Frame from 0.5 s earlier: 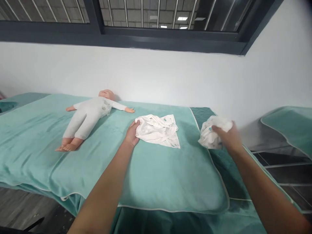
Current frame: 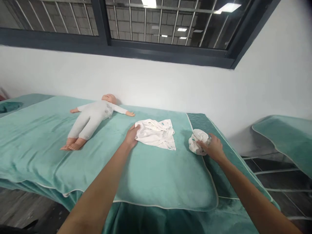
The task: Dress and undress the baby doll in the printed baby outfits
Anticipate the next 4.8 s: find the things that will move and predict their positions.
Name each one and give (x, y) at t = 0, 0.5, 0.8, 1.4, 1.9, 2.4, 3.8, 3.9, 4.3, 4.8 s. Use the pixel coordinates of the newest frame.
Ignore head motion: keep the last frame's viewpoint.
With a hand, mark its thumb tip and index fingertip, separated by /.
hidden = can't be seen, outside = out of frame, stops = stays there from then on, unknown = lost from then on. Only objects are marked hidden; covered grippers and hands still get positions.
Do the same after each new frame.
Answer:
white printed baby shirt: (156, 133) (162, 169) (140, 213) (151, 189) (155, 180) (150, 177) (144, 135) (145, 136) (147, 135) (150, 130)
left hand: (143, 125)/(143, 124) (166, 118)/(175, 119) (137, 126)/(146, 121) (118, 125)/(125, 119) (127, 117)/(135, 111) (122, 121)/(133, 118) (143, 128)/(145, 126) (141, 129)/(142, 126) (139, 125)/(136, 119) (142, 119)/(139, 115)
right hand: (200, 139)/(208, 134) (169, 126)/(167, 117) (168, 128)/(158, 127) (187, 131)/(176, 125) (187, 132)/(175, 126) (193, 137)/(180, 130) (150, 124)/(149, 120) (147, 126)/(147, 122) (151, 126)/(155, 119) (156, 123)/(159, 115)

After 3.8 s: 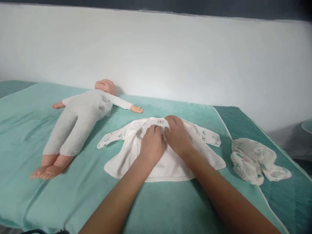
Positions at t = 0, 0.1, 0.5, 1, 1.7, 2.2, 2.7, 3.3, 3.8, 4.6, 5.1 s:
white printed baby shirt: (163, 151) (164, 151) (163, 146) (167, 138) (166, 137) (166, 138) (162, 140) (161, 141) (165, 139) (169, 138) (169, 137)
left hand: (158, 135)/(161, 131) (155, 135)/(155, 130) (151, 129)/(147, 119) (154, 118)/(149, 112) (155, 117)/(149, 114) (157, 122)/(149, 119) (128, 127)/(125, 121) (130, 126)/(127, 123) (134, 124)/(132, 124) (130, 125)/(130, 122) (131, 126)/(131, 123)
right hand: (169, 128)/(165, 120) (163, 131)/(162, 124) (168, 129)/(173, 118) (175, 124)/(180, 112) (173, 121)/(179, 112) (170, 125)/(175, 118) (165, 130)/(167, 122) (161, 132)/(161, 123) (158, 136)/(152, 129) (224, 120)/(228, 117) (198, 124)/(196, 121)

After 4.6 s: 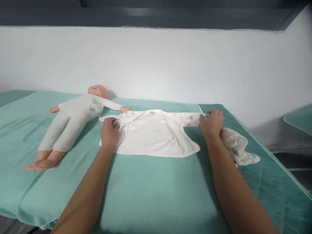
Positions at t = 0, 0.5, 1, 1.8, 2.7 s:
left hand: (117, 124)/(117, 121) (117, 124)/(118, 122) (120, 125)/(120, 123) (143, 133)/(146, 127) (141, 119)/(139, 116)
right hand: (201, 116)/(206, 112) (178, 120)/(179, 118) (161, 127)/(162, 118) (149, 124)/(157, 117) (153, 120)/(162, 115)

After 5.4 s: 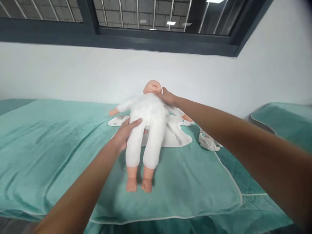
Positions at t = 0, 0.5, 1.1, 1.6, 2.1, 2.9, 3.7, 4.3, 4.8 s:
baby doll with white cloth body: (149, 114) (154, 123) (155, 134) (162, 131) (163, 132) (161, 128) (157, 124) (153, 124) (152, 126)
white printed baby shirt: (173, 133) (173, 133) (124, 136) (139, 136) (137, 134) (139, 132) (140, 130) (146, 125) (142, 127)
left hand: (143, 119)/(144, 116) (145, 123)/(147, 123) (137, 129)/(139, 126) (127, 122)/(128, 122) (123, 118)/(122, 122) (132, 122)/(133, 123) (142, 110)/(142, 114) (153, 106)/(151, 109) (120, 129)/(121, 121)
right hand: (153, 92)/(159, 88) (154, 105)/(161, 99) (128, 122)/(128, 120) (133, 122)/(133, 119) (133, 122)/(138, 122) (145, 111)/(146, 111) (168, 113)/(167, 113) (163, 118)/(162, 114) (163, 118)/(162, 115)

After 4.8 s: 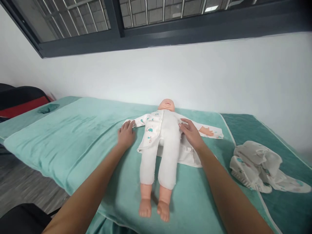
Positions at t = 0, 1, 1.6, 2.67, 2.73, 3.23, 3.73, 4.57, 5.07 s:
baby doll with white cloth body: (165, 131) (165, 131) (165, 131) (165, 131) (165, 131) (165, 131) (165, 132) (162, 135) (159, 124)
white printed baby shirt: (154, 131) (151, 133) (151, 128) (151, 130) (151, 130) (156, 128) (156, 128) (189, 144) (194, 135)
left hand: (132, 130)/(135, 121) (131, 130)/(135, 124) (149, 145)/(147, 142) (148, 150)/(152, 148) (151, 151)/(155, 150) (156, 140)/(160, 131) (177, 114)/(177, 112) (186, 118)/(190, 117) (180, 122)/(183, 121)
right hand: (179, 124)/(180, 120) (158, 112)/(163, 110) (164, 112)/(162, 109) (163, 112)/(162, 111) (164, 112)/(163, 110) (197, 123)/(196, 119) (218, 125)/(217, 125) (191, 128)/(195, 130) (215, 116)/(209, 122)

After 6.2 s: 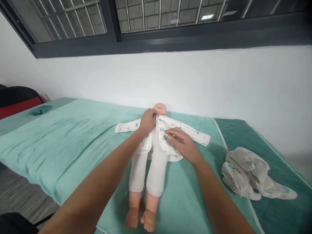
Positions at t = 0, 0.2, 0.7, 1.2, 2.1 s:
white printed baby shirt: (163, 135) (160, 132) (152, 134) (154, 137) (154, 138)
left hand: (154, 116)/(159, 116) (153, 117)/(156, 116) (139, 138)/(141, 134) (139, 158)/(142, 146) (123, 158)/(126, 150)
right hand: (168, 136)/(163, 133) (159, 145)/(153, 139) (159, 154)/(159, 136) (173, 155)/(173, 151) (177, 166)/(169, 146)

